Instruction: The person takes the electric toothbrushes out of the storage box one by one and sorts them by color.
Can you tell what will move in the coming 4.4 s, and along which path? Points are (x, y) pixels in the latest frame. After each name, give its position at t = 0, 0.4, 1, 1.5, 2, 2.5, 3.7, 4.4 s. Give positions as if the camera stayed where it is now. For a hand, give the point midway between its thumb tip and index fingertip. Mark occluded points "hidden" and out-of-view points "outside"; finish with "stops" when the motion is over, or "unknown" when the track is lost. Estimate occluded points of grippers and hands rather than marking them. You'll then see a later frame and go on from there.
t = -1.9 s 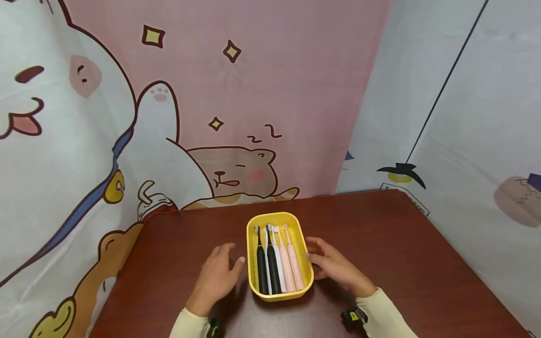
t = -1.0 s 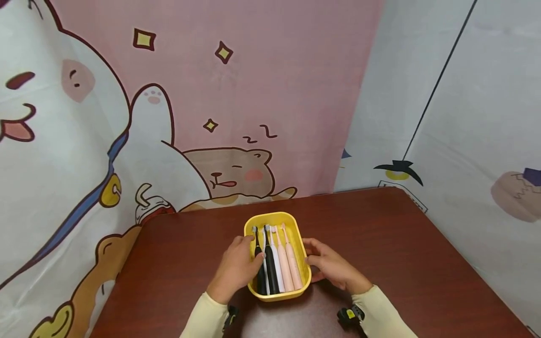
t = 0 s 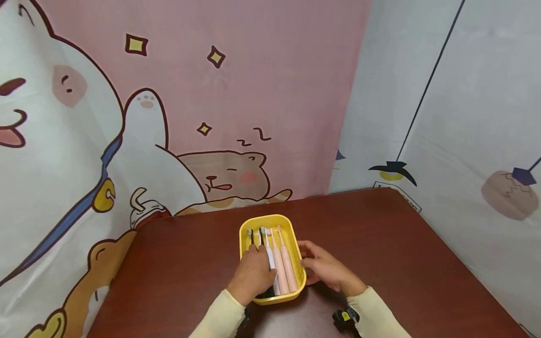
black electric toothbrush: (265, 264) (266, 263) (266, 262) (266, 260) (272, 251) (264, 239) (212, 227) (197, 225)
left hand: (274, 262) (274, 262) (275, 267) (276, 263) (279, 251) (271, 241) (217, 228) (199, 227)

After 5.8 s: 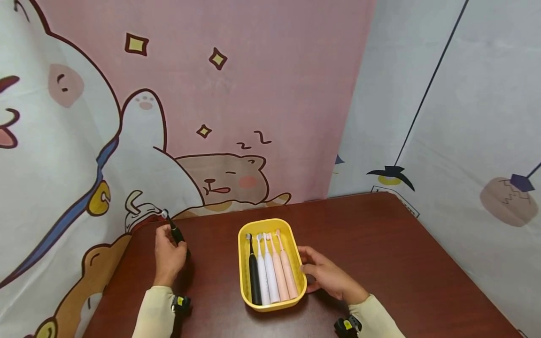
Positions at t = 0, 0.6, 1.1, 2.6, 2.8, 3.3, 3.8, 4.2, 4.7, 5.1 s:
left hand: (181, 236) (181, 237) (181, 236) (247, 240) (259, 247) (265, 265) (269, 279) stops

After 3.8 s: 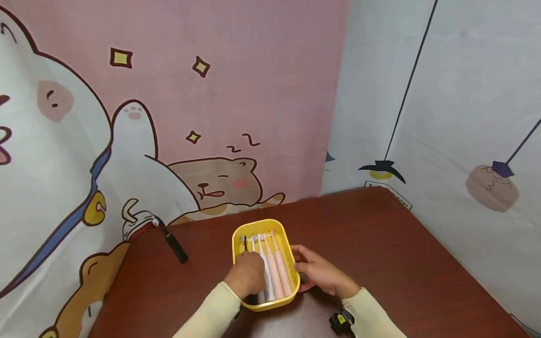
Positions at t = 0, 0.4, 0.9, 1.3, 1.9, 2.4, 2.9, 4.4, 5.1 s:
black electric toothbrush: (249, 270) (248, 270) (248, 270) (249, 268) (255, 265) (258, 251) (242, 234) (199, 228) (201, 232)
left hand: (263, 277) (262, 280) (262, 279) (264, 278) (266, 267) (265, 250) (249, 233) (204, 230) (205, 234)

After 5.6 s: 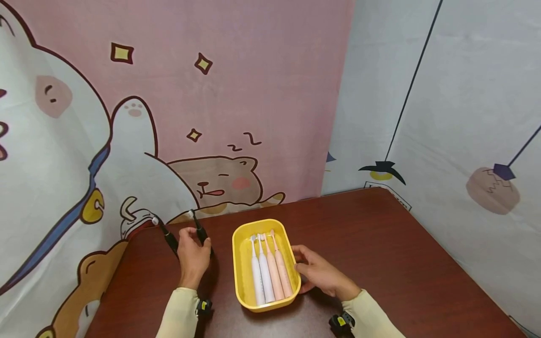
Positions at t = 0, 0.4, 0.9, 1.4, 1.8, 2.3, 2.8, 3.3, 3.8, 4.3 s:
left hand: (206, 236) (205, 237) (205, 237) (205, 241) (206, 238) (246, 238) (274, 257) (272, 267) (268, 267) (267, 265)

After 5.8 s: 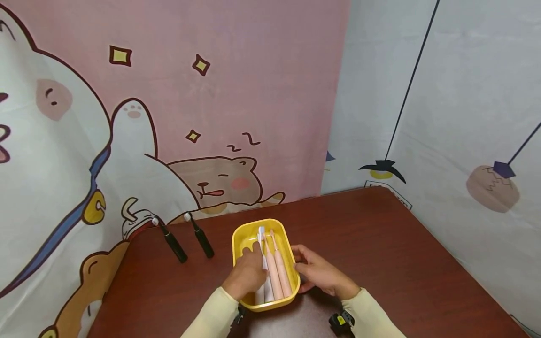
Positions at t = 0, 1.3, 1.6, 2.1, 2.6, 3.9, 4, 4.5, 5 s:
white electric toothbrush: (258, 265) (225, 243) (203, 244) (175, 250) (166, 259) (167, 266) stops
left hand: (269, 260) (231, 240) (209, 242) (179, 250) (169, 259) (172, 266) stops

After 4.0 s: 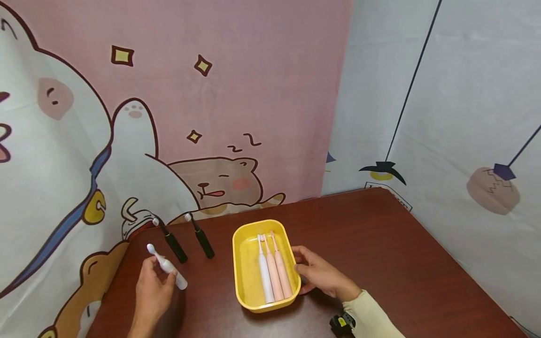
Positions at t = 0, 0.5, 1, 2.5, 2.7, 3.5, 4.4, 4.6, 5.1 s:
left hand: (172, 267) (173, 269) (173, 269) (215, 248) (232, 246) (269, 264) (273, 266) stops

